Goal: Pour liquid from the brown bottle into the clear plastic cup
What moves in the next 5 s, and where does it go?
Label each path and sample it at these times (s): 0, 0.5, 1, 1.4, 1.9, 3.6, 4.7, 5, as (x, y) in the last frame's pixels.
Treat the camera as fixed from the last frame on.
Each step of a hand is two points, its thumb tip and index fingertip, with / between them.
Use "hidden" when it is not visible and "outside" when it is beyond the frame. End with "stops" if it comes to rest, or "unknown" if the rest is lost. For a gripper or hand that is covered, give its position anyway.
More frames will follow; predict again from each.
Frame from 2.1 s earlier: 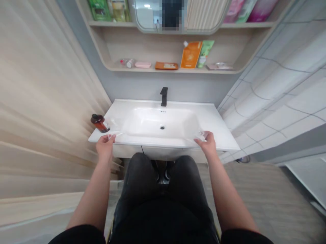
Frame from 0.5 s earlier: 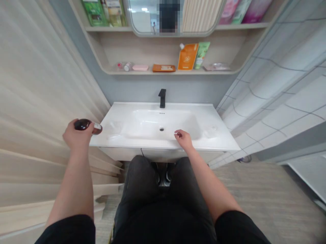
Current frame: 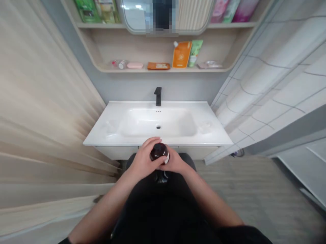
brown bottle: (160, 153) (168, 155) (166, 154) (166, 154) (166, 153) (166, 153) (159, 151) (148, 139)
small black bottle cap: (159, 148) (168, 150) (166, 149) (165, 149) (167, 147) hidden (97, 135) (97, 135)
left hand: (165, 157)/(163, 141) (173, 153)/(171, 145) (173, 155)/(166, 135) (171, 153)/(168, 137) (171, 150)/(172, 144) unknown
right hand: (155, 169)/(156, 147) (162, 166)/(163, 147) (160, 166)/(162, 147) (160, 166)/(163, 147) (161, 165)/(164, 147) (161, 162)/(164, 147) (153, 164)/(160, 141) (173, 144)/(176, 134)

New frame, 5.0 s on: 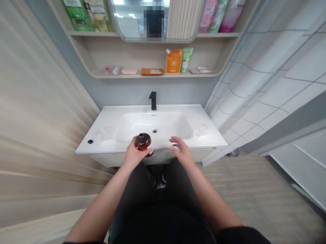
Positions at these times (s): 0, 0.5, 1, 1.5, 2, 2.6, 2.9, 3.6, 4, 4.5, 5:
brown bottle: (144, 144) (138, 130) (140, 126) (144, 127) stops
clear plastic container: (200, 129) (202, 129) (168, 127) (157, 130) stops
left hand: (152, 148)/(143, 138) (144, 133)/(136, 125) (145, 130)/(139, 123) (148, 132)/(143, 123) (149, 134)/(146, 125) (147, 134)/(147, 125) (147, 133)/(147, 124) (146, 132)/(147, 124) stops
right hand: (170, 147)/(172, 138) (195, 131)/(209, 124) (166, 132)/(171, 122) (157, 135)/(159, 125) stops

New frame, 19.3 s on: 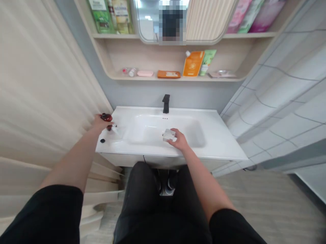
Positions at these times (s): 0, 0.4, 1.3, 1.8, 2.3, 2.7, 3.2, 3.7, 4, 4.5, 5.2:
clear plastic container: (170, 136) (171, 134) (178, 143) (177, 143) (178, 144) stops
white pump head with tube: (113, 140) (113, 140) (114, 139) (115, 143) (155, 138) (175, 135) (180, 142) (181, 143) (178, 143) (176, 141) (176, 137)
left hand: (111, 122)/(100, 115) (109, 141)/(106, 142) (116, 139)/(111, 141) (117, 144)/(113, 144) (157, 140)/(155, 135) (175, 137)/(177, 134) (176, 143)/(181, 144) (179, 145)/(185, 141) (177, 145)/(183, 138) (177, 144)/(179, 135) (178, 144)/(177, 134)
right hand: (167, 140)/(170, 130) (168, 140)/(171, 130) (176, 149)/(178, 138) stops

